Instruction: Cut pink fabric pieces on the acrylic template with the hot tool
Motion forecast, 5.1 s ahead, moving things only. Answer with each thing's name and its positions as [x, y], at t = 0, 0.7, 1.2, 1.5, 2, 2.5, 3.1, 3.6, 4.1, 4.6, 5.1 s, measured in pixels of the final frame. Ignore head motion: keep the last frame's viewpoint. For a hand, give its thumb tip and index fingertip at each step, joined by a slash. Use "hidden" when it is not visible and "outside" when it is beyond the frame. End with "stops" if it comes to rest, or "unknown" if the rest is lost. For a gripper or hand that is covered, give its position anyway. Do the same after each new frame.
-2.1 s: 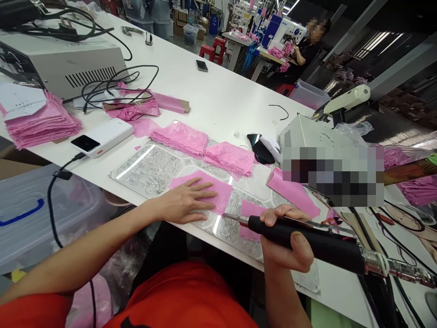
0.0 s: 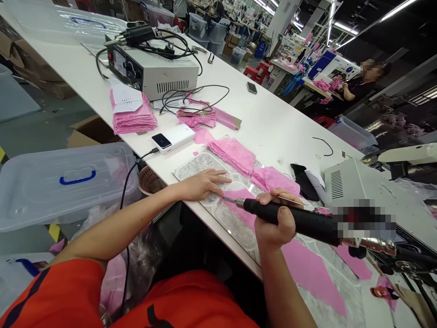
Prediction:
black-handled hot tool: [304, 221] [298, 216] [301, 212] [299, 211] [346, 215] [326, 206] [324, 205] [323, 207] [318, 205] [311, 206] [309, 205]
left hand: [206, 188]/[223, 198] [207, 187]/[225, 198] [209, 185]/[222, 196] [210, 186]/[223, 195] [214, 186]/[228, 191] [214, 193]/[228, 197] stops
right hand: [280, 208]/[282, 199] [274, 203]/[275, 200] [282, 198]/[284, 193] [279, 196]/[279, 194] [322, 195]/[322, 193] [306, 189]/[309, 188] [304, 189]/[304, 191] [302, 191]/[303, 189] [299, 190]/[299, 190] [290, 191]/[290, 189] [288, 191]/[288, 191]

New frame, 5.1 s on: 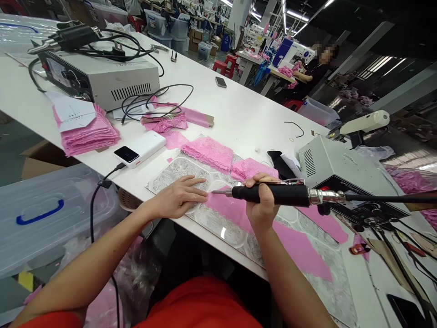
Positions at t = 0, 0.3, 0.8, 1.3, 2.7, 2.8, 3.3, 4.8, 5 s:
black-handled hot tool: [280, 194] [282, 193] [280, 193] [330, 207] [327, 210] [328, 210] [328, 207] [364, 230] [362, 228]
left hand: [193, 200]/[208, 203] [193, 200]/[208, 203] [193, 199]/[209, 202] [210, 195]/[224, 197] [224, 197]/[230, 194] stops
right hand: [260, 185]/[261, 184] [262, 184]/[263, 181] [259, 183]/[261, 182] [309, 192]/[308, 189] [306, 195]/[305, 194] [306, 195]/[305, 194] [308, 194]/[308, 194] [337, 215]/[333, 210] [334, 215]/[332, 211]

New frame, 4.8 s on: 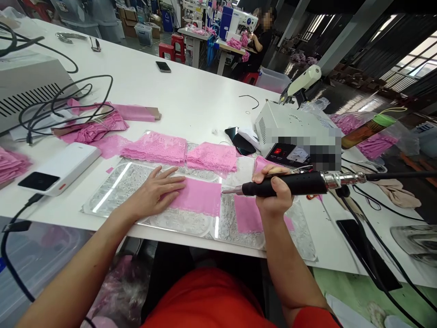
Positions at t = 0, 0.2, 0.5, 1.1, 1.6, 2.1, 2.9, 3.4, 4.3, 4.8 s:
black-handled hot tool: [294, 185] [292, 184] [290, 183] [294, 185] [291, 185] [301, 184] [317, 188] [313, 187] [318, 191] [324, 195]
right hand: [272, 178]/[271, 175] [270, 179]/[269, 176] [269, 179]/[268, 175] [274, 182]/[271, 178] [270, 183]/[268, 179] [280, 181]/[278, 176] [296, 181]/[295, 179] [292, 179]/[292, 179] [297, 187]/[295, 185] [303, 196]/[298, 190]

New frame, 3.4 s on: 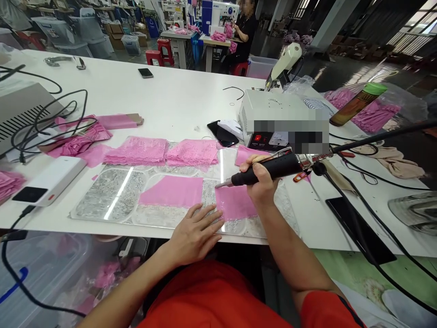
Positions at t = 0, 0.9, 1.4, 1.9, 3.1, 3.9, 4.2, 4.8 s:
black-handled hot tool: [273, 169] [277, 172] [280, 175] [282, 174] [302, 174] [313, 175] [323, 176] [329, 175]
right hand: [253, 164]/[254, 164] [257, 171]/[257, 169] [261, 179]/[258, 174] [265, 176]/[263, 171] [278, 170]/[278, 169] [292, 170]/[290, 168] [300, 169]/[300, 167] [303, 169]/[303, 168]

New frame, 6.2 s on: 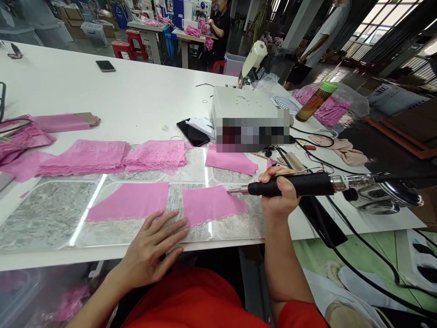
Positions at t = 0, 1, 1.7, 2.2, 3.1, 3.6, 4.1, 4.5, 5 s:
black-handled hot tool: [300, 185] [320, 196] [339, 203] [338, 203] [386, 239] [382, 265] [262, 259] stops
pink lace fabric piece: [211, 204] [211, 204] [211, 204] [211, 204] [201, 200] [202, 196] [162, 193] [139, 203] [139, 202]
left hand: [176, 243]/[190, 232] [176, 244]/[192, 233] [175, 244]/[192, 232] [175, 243]/[192, 232] [240, 224]/[235, 214] [243, 204]/[240, 199] [136, 168]/[136, 175] [100, 193]/[100, 199] [95, 199]/[97, 205]
right hand: [278, 179]/[277, 178] [295, 188]/[293, 184] [307, 193]/[306, 189] [304, 193]/[304, 190] [329, 201]/[329, 198] [320, 217]/[323, 210] [245, 259]/[246, 249] [171, 221]/[167, 215] [167, 217]/[166, 218]

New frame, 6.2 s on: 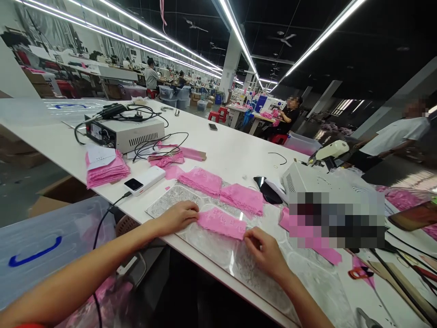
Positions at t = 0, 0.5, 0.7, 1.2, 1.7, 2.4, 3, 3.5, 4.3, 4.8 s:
pink lace fabric piece: [221, 225] [214, 164] [202, 177] hidden hidden hidden hidden hidden hidden hidden
pink lace fabric piece: [223, 222] [214, 163] [203, 176] hidden hidden hidden hidden hidden hidden hidden
sheer pink fabric piece: hidden hidden hidden [242, 198] [244, 207] [242, 222] [221, 225] [210, 225] stops
left hand: [198, 218]/[199, 223] [196, 157]/[196, 161] [191, 169]/[189, 170] [233, 201]/[237, 192] [233, 202]/[239, 197] [218, 217]/[222, 215] [201, 216]/[198, 222] [229, 192]/[228, 188] stops
right hand: [245, 236]/[245, 242] [233, 169]/[231, 172] [230, 182]/[228, 181] [250, 214]/[248, 216] [256, 225]/[253, 226] [259, 244]/[258, 248] [246, 250]/[245, 255] [247, 197]/[246, 197] [247, 201]/[245, 199] [248, 201]/[246, 199]

